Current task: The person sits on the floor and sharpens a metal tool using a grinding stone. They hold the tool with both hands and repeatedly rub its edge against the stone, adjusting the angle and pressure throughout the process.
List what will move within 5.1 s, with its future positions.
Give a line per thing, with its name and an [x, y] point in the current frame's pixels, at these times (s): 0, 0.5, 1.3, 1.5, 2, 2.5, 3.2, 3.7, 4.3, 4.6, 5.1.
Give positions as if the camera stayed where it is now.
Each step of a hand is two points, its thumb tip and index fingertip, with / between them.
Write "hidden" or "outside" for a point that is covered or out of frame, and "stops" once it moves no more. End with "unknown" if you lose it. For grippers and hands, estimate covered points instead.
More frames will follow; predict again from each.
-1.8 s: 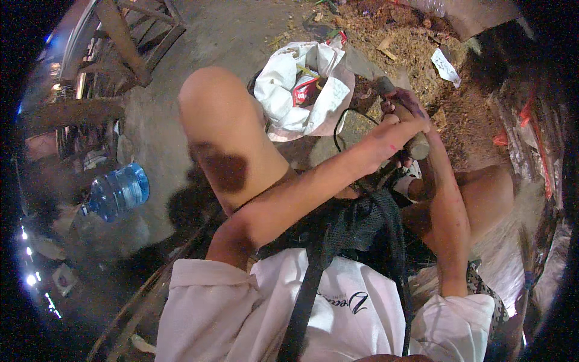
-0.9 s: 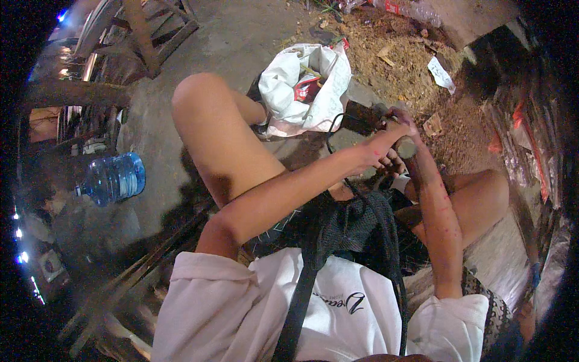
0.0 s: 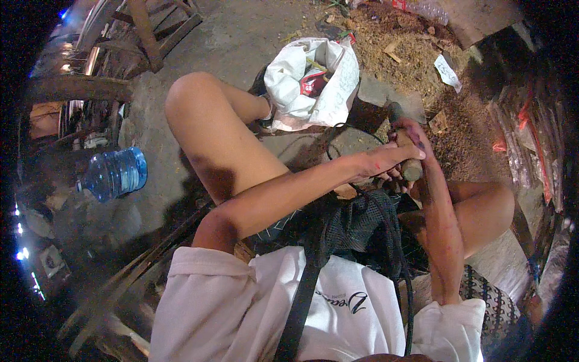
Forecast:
short shovel with wooden handle: [395, 111] [407, 88] [389, 83] [402, 82] [402, 67] [394, 54] [391, 58] [401, 72] [372, 92] [382, 96] [389, 83]
left hand: [421, 154]/[415, 176] [422, 194]/[410, 196] [430, 174]/[418, 170] [434, 153]/[419, 148] [434, 112]/[424, 120] [409, 70]/[408, 80] [411, 77]/[409, 86] [428, 116]/[425, 125] [404, 176]/[406, 182] [413, 183]/[407, 187] [427, 159]/[414, 134]
right hand: [399, 125]/[394, 121] [404, 122]/[408, 116] [395, 113]/[401, 100] [406, 98]/[400, 108] [411, 85]/[401, 90] [388, 68]/[381, 74] [390, 70]/[382, 73] [398, 87]/[399, 91] [390, 133]/[392, 101] [394, 134]/[402, 105] [392, 102]/[393, 103]

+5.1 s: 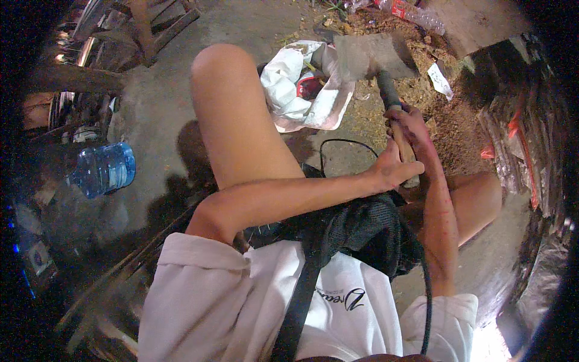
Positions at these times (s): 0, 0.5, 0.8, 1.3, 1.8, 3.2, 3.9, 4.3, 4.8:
short shovel with wooden handle: [388, 91] [407, 67] [411, 59] [418, 51] [411, 51] [380, 103] [389, 105] [405, 115] [482, 123]
white sack with rubbish inside: [306, 86] [306, 86] [306, 86] [306, 86] [306, 86] [306, 86] [306, 86] [302, 85] [318, 86]
left hand: [421, 167]/[409, 142] [435, 114]/[428, 110] [430, 78]/[428, 81] [445, 70]/[441, 73] [441, 75]/[437, 83] [408, 200]/[402, 198] [345, 90]/[361, 85] [281, 53]/[270, 54] [288, 68]/[289, 58]
right hand: [389, 110]/[389, 111] [414, 80]/[406, 82] [409, 75]/[405, 70] [417, 66]/[409, 65] [416, 65]/[406, 62] [390, 145]/[399, 115] [402, 153]/[408, 116] [412, 154]/[421, 130] [473, 153]/[484, 142]

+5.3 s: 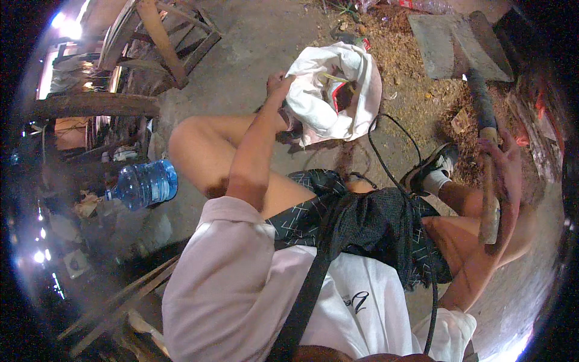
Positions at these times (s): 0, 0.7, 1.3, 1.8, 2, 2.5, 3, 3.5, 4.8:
short shovel with wooden handle: [482, 104] [459, 118] [418, 113] [420, 112] [406, 111] [415, 101] [422, 86] [418, 92] [408, 119]
white sack with rubbish inside: [333, 94] [333, 82] [323, 81] stops
left hand: [294, 77]/[290, 79] [300, 54]/[289, 51] [434, 157]/[434, 162] [426, 169]/[423, 162] [413, 162]/[412, 161] [417, 157]/[411, 146] [447, 133]/[426, 104] [450, 135]/[425, 104] [412, 180]/[396, 161]
right hand: [485, 141]/[490, 124] [466, 133]/[459, 132] [418, 121]/[413, 120] [406, 126]/[399, 127] [392, 132]/[393, 138] [402, 124]/[407, 131] [429, 98]/[418, 96] [430, 99]/[419, 91] [398, 134]/[401, 137]

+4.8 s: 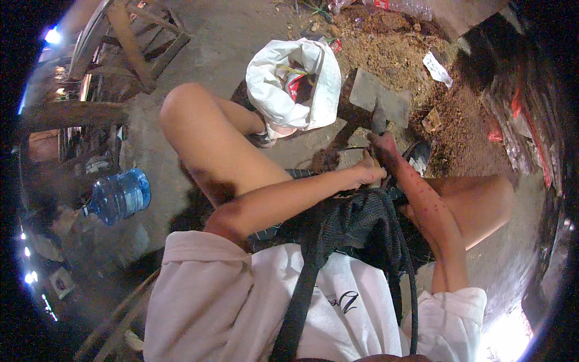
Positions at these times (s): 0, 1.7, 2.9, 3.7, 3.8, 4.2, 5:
short shovel with wooden handle: [379, 121] [391, 113] [400, 109] [379, 125] [378, 125] [384, 116] [385, 102]
left hand: [384, 181]/[367, 162] [415, 190]/[406, 192] [411, 162]/[405, 170] [398, 170]/[397, 176] [395, 174]/[394, 175] [393, 167]/[395, 160] [402, 138]/[401, 144]
right hand: [369, 136]/[372, 138] [388, 142]/[395, 132] [398, 119]/[396, 121] [382, 139]/[379, 142] [382, 137]/[379, 139] [386, 128]/[383, 130] [385, 120]/[385, 122]

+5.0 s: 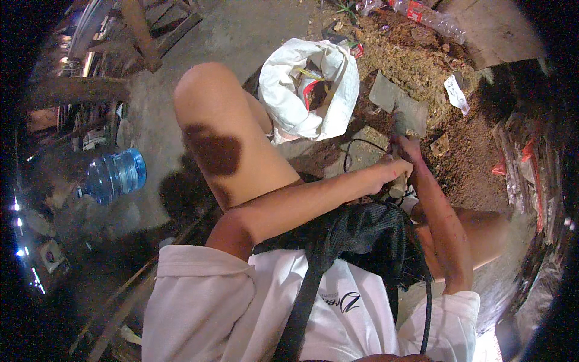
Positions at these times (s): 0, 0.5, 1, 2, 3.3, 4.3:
left hand: [410, 171]/[408, 176] [413, 166]/[410, 172] [412, 177]/[408, 182] [401, 220]/[407, 214] [415, 190]/[412, 195] [412, 163]/[411, 163]
right hand: [394, 138]/[393, 139] [392, 133]/[393, 138] [396, 137]/[398, 144] [400, 167]/[406, 144] [399, 148]/[397, 138] [393, 129]/[396, 131]

